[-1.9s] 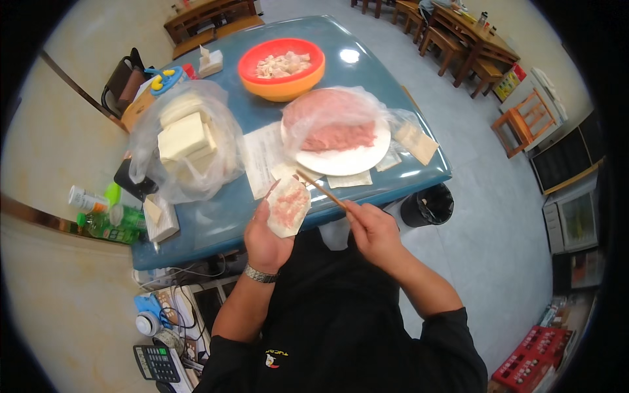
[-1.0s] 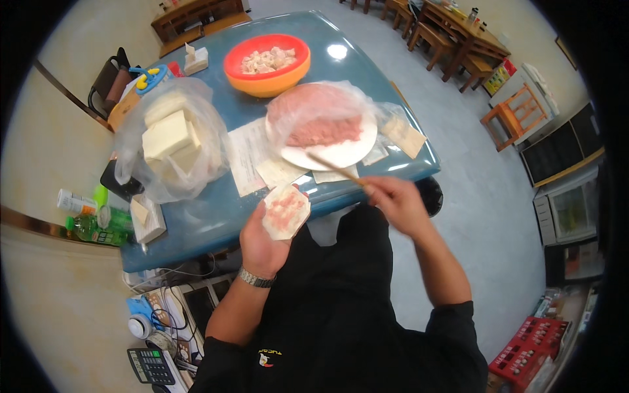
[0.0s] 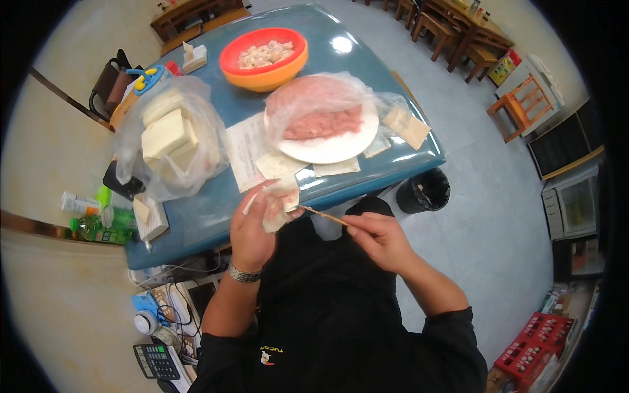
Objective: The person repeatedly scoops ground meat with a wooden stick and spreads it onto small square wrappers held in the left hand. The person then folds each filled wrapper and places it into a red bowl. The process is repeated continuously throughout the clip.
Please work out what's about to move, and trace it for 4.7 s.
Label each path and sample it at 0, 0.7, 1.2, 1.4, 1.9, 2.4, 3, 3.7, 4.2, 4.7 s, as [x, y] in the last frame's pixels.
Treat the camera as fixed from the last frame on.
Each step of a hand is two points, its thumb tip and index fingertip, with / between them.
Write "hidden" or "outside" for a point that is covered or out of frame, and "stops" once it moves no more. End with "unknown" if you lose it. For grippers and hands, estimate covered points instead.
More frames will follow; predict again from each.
flat wooden stick: [325, 215] [314, 228] [309, 225] [305, 223] [308, 222] [303, 213] [319, 214] [291, 225] [304, 225] [305, 227]
left hand: [259, 192]/[275, 179] [278, 202]/[277, 190] [273, 203]/[279, 194] [258, 209]/[269, 192] [271, 203]/[277, 192] [270, 191]/[273, 178] [243, 42]/[236, 31] [169, 150]/[165, 145] [166, 139]/[164, 141] [164, 162]/[161, 150]
right hand: [351, 232]/[343, 220] [340, 244]/[332, 231] [337, 242]/[331, 231] [334, 242]/[328, 230] [335, 239]/[329, 228] [332, 232]/[327, 220] [345, 238]/[341, 224] [321, 242]/[317, 231] [330, 243]/[325, 232] [331, 244]/[327, 233]

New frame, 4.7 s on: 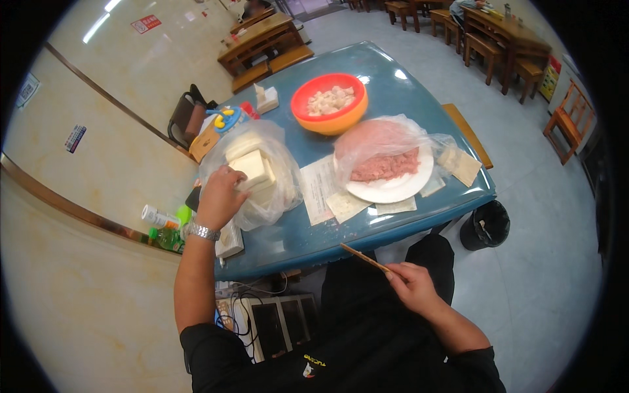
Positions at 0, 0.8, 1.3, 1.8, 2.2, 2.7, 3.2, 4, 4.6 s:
flat wooden stick: [367, 258] [359, 260] [361, 259] [364, 259] [361, 260] [377, 246] [387, 208] [375, 194] [428, 161]
square wonton wrapper: hidden hidden hidden [249, 166] [243, 169] [272, 201] [367, 241] [345, 248] [359, 260]
left hand: [245, 193]/[242, 182] [247, 193]/[241, 188] [253, 184]/[250, 182] [242, 171]/[241, 172] [220, 160]/[226, 162] [250, 206]/[257, 188] [355, 238]/[365, 223] [330, 241]/[352, 224] [349, 252]/[359, 237]
right hand: [387, 276]/[385, 266] [381, 275]/[379, 265] [382, 275]/[380, 267] [385, 276]/[383, 266] [383, 276]/[381, 266] [394, 265]/[392, 256] [395, 240]/[390, 242] [401, 219]/[398, 207] [458, 159]/[445, 155]

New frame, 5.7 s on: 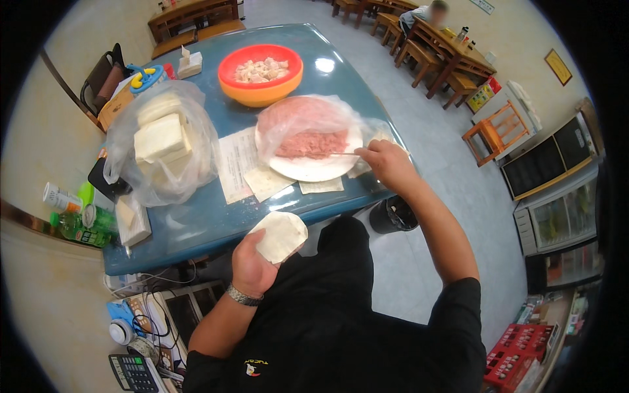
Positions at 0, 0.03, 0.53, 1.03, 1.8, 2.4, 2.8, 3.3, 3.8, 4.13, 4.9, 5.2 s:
flat wooden stick: [339, 153] [339, 153] [336, 165] [333, 169] [293, 205] [295, 208] [296, 225] [296, 197] [295, 232] [283, 219] [304, 217] [266, 213]
square wonton wrapper: [279, 237] [279, 237] [278, 204] [289, 196] [274, 202] [262, 202] [254, 201] [263, 213] [248, 208] [268, 219] [241, 207] [260, 214]
left hand: [260, 230]/[276, 213] [259, 230]/[275, 213] [265, 197]/[274, 184] [280, 183]/[288, 175] [257, 199]/[268, 180] unknown
right hand: [372, 159]/[357, 152] [372, 160]/[357, 152] [371, 172]/[358, 168] [366, 181]/[357, 175] [323, 234]/[313, 212] [322, 236]/[313, 216] [331, 248]/[319, 233] [321, 220]/[311, 211] [319, 246]/[308, 244] [308, 240]/[297, 236] [321, 241]/[322, 227] [301, 237]/[293, 224]

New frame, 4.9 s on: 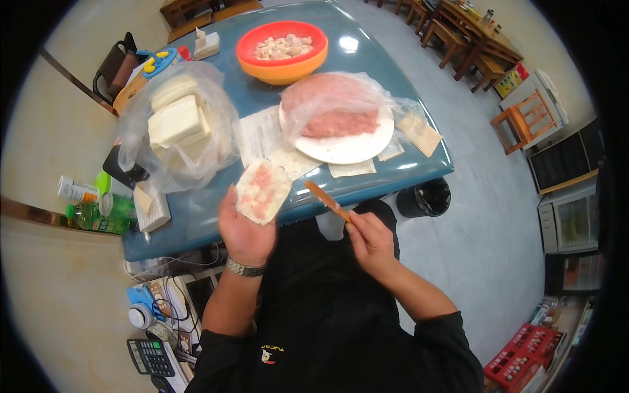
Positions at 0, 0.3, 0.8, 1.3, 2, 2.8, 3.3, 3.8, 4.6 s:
flat wooden stick: [329, 201] [289, 197] [327, 211] [316, 216] [311, 220] [311, 221] [315, 230] stops
square wonton wrapper: [262, 191] [283, 198] [258, 190] [263, 192] [261, 189] [272, 211] [271, 207] [272, 209] [282, 211]
left hand: [230, 188]/[255, 168] [249, 192]/[273, 169] [222, 186]/[248, 164] [228, 184]/[254, 162] [226, 183]/[249, 159] [288, 200]/[286, 198] [279, 197]/[280, 184] [282, 202]/[286, 195] [276, 208]/[278, 200]
right hand: [347, 227]/[348, 212] [326, 222]/[318, 209] [349, 236]/[344, 223] [340, 238]/[337, 225] [337, 240]/[335, 227] [335, 238]/[330, 222] [337, 248]/[331, 236] [337, 250]/[332, 238] [333, 246]/[327, 240]

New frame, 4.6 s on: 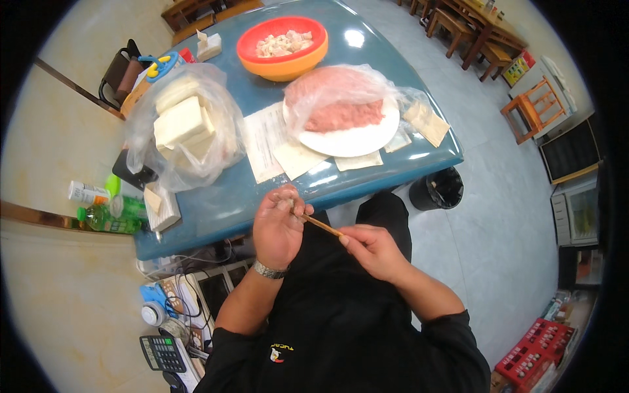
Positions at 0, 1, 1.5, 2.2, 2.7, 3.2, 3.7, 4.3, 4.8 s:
flat wooden stick: [320, 225] [331, 219] [314, 224] [313, 230] [326, 220] [357, 151] [368, 135] [377, 120] [380, 118]
square wonton wrapper: hidden hidden hidden [185, 114] [249, 153] [348, 198] [313, 206] [307, 213] [310, 218]
left hand: [285, 202]/[286, 194] [271, 28]/[256, 14] [183, 125]/[177, 121] [175, 120]/[175, 125] [209, 159]/[233, 135] [326, 198]/[325, 184] [280, 189]/[319, 175] [304, 205]/[312, 204] [294, 214]/[309, 203]
right hand: [342, 240]/[336, 234] [354, 241]/[348, 232] [339, 241]/[333, 235] [336, 248]/[332, 241] [344, 244]/[338, 235] [359, 190]/[355, 190] [329, 216]/[323, 201] [416, 128]/[403, 120] [413, 119]/[400, 113]

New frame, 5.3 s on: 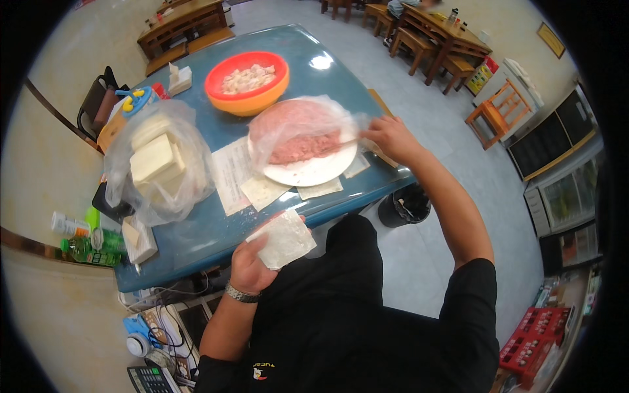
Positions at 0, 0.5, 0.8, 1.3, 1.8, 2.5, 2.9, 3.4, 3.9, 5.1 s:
flat wooden stick: [346, 140] [334, 167] [341, 152] [353, 154] [314, 189] [290, 224] [291, 232] [292, 208] [298, 199] [301, 233]
square wonton wrapper: [283, 239] [280, 231] [276, 214] [292, 202] [297, 202] [272, 209] [257, 211] [260, 217] [262, 218] [250, 212]
left hand: [263, 234]/[286, 212] [259, 222]/[274, 206] [258, 204]/[265, 188] [277, 187]/[279, 173] [282, 188]/[286, 174] [246, 202]/[260, 183] [232, 205]/[251, 183] [235, 212]/[252, 188] [237, 215]/[254, 191] [221, 205]/[243, 183]
right hand: [376, 137]/[361, 136] [373, 163]/[354, 160] [374, 153]/[359, 148] [388, 160]/[378, 159] [345, 208]/[337, 195] [318, 250]/[309, 234] [328, 249]/[315, 233] [317, 232]/[308, 226] [321, 227]/[311, 221] [327, 250]/[318, 237]

